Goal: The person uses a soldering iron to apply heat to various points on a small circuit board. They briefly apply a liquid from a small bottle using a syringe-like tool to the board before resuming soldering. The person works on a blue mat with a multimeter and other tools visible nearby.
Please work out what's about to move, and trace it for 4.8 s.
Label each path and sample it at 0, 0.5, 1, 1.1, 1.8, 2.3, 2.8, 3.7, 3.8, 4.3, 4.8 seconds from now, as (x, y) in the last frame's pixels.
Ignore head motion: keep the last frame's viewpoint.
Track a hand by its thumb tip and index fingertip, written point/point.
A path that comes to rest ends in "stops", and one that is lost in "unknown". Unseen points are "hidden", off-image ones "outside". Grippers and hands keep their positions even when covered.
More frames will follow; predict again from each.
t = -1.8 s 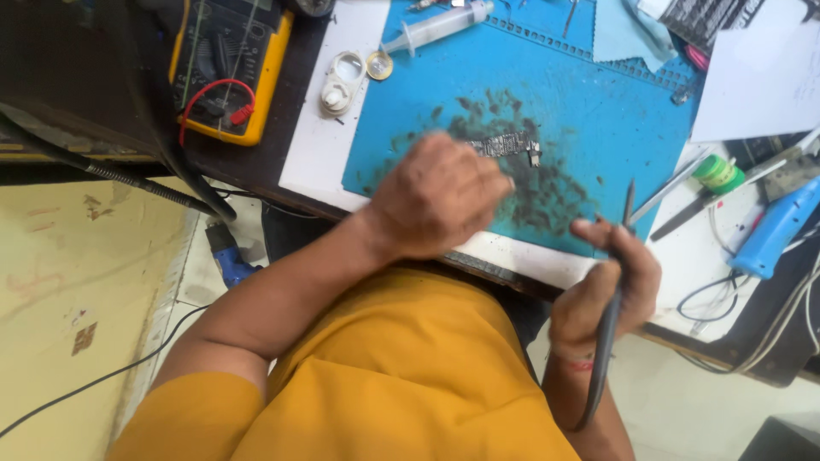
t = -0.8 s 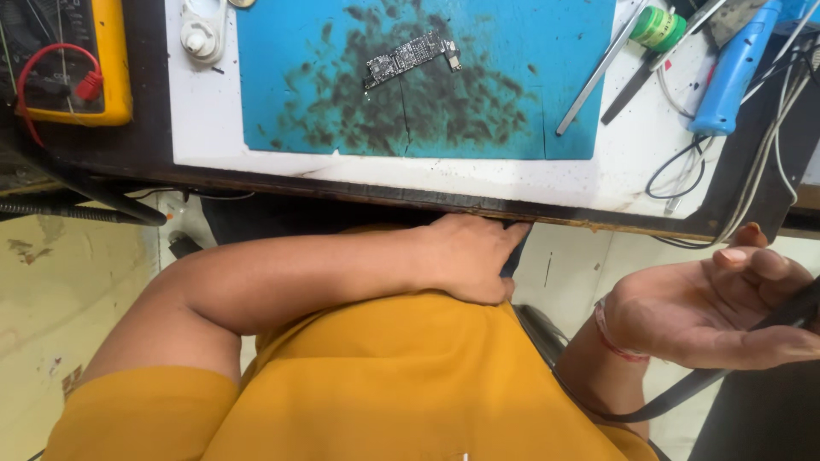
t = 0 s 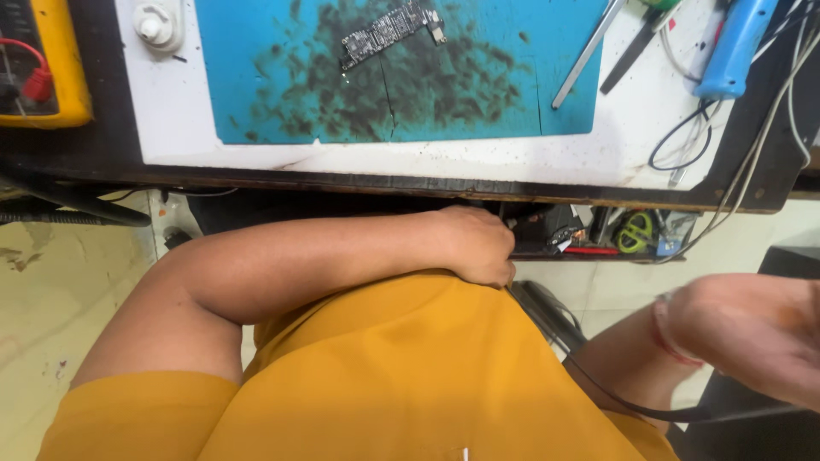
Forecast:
dark grey soldering iron: (756, 408) (680, 314) (627, 248) (621, 231) (600, 207) (476, 138) (487, 148) (490, 146) (491, 145) (483, 139) (480, 139)
small circuit board: (387, 31) (387, 31) (387, 31) (387, 31) (393, 38) (404, 39) stops
desk drawer with tools: (592, 236) (604, 228) (581, 199) (588, 201) hidden hidden hidden hidden hidden hidden hidden
left hand: (507, 276)/(485, 266) (507, 275)/(511, 271) (395, 140)/(376, 160) (367, 93)/(344, 90) (371, 62)/outside (371, 70)/outside (369, 70)/outside (368, 67)/outside (368, 66)/outside (366, 67)/(375, 8) (365, 68)/(377, 14)

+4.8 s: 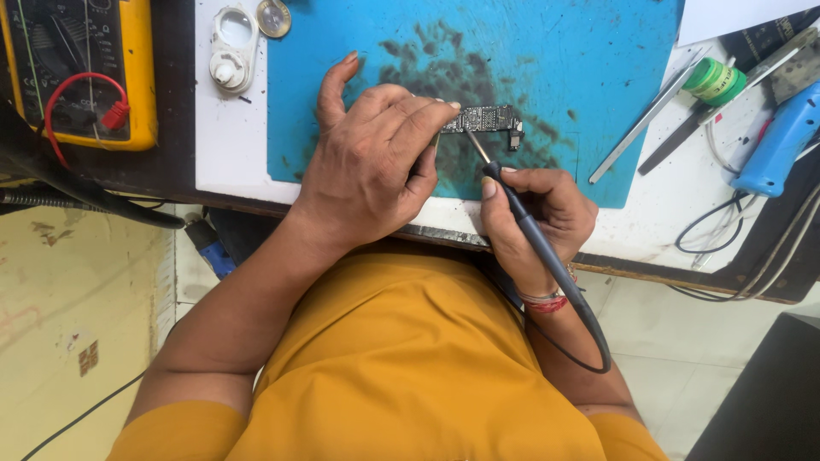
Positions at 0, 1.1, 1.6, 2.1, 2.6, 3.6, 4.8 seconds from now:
small circuit board: (471, 120) (474, 108) (471, 114) (475, 113) (479, 109) (488, 102) (486, 101)
left hand: (428, 145)/(451, 105) (441, 152)/(447, 130) (442, 156)/(443, 140) stops

